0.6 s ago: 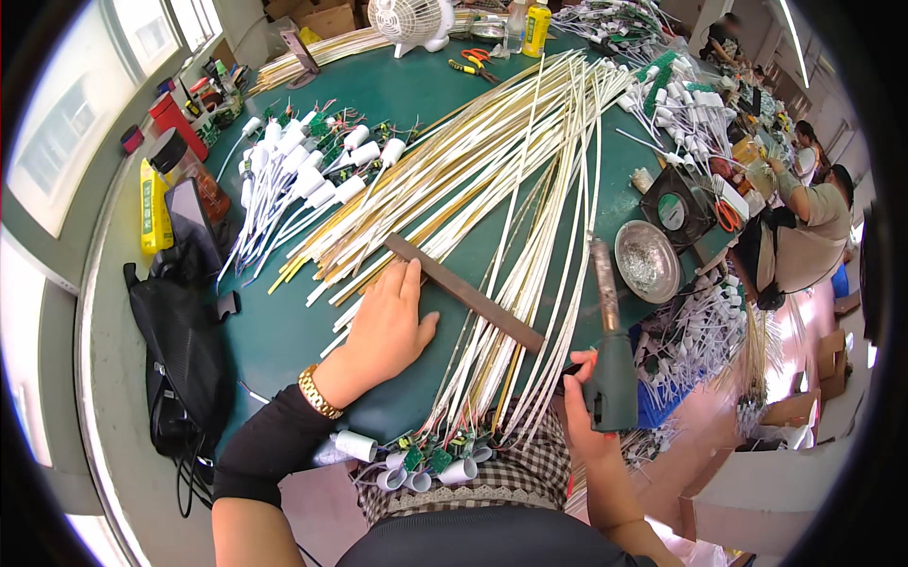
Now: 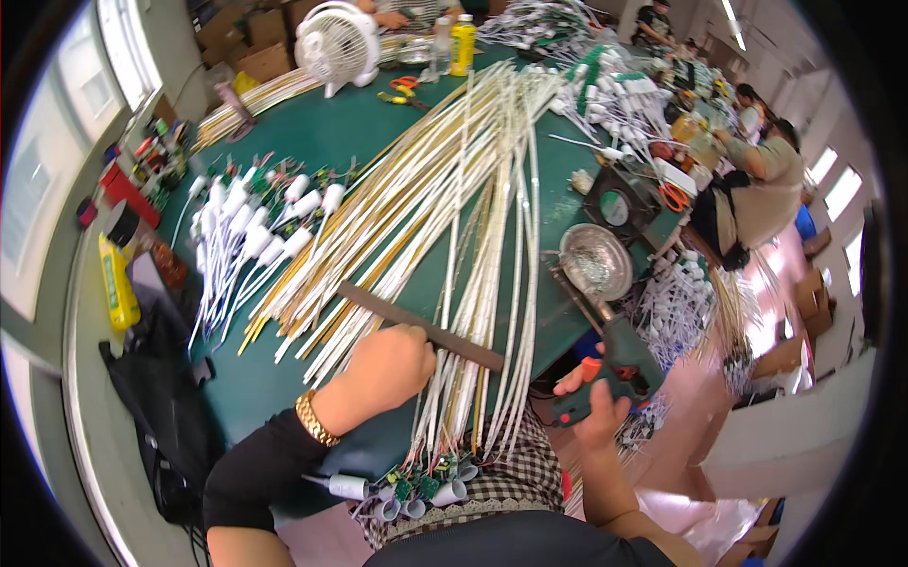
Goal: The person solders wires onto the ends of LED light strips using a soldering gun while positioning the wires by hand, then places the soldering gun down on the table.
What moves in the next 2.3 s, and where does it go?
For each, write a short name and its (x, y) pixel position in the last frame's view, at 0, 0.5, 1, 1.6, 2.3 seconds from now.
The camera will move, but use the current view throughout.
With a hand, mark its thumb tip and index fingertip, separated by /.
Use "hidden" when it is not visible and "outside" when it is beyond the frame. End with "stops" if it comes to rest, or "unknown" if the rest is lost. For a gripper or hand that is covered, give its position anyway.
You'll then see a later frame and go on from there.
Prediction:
dark green soldering gun: (621, 354) (705, 247) (684, 219) (676, 206) (676, 206)
flat brown metal bar: (420, 326) (415, 328) (409, 331) (404, 338) (345, 279)
left hand: (422, 349)/(414, 352) (416, 345)/(428, 320) (418, 348)/(423, 321) (409, 356)/(421, 332) (340, 295)/(359, 278)
right hand: (601, 379)/(591, 355) (696, 243)/(684, 244) (675, 216)/(663, 216) (676, 224)/(678, 225) (538, 366)/(541, 354)

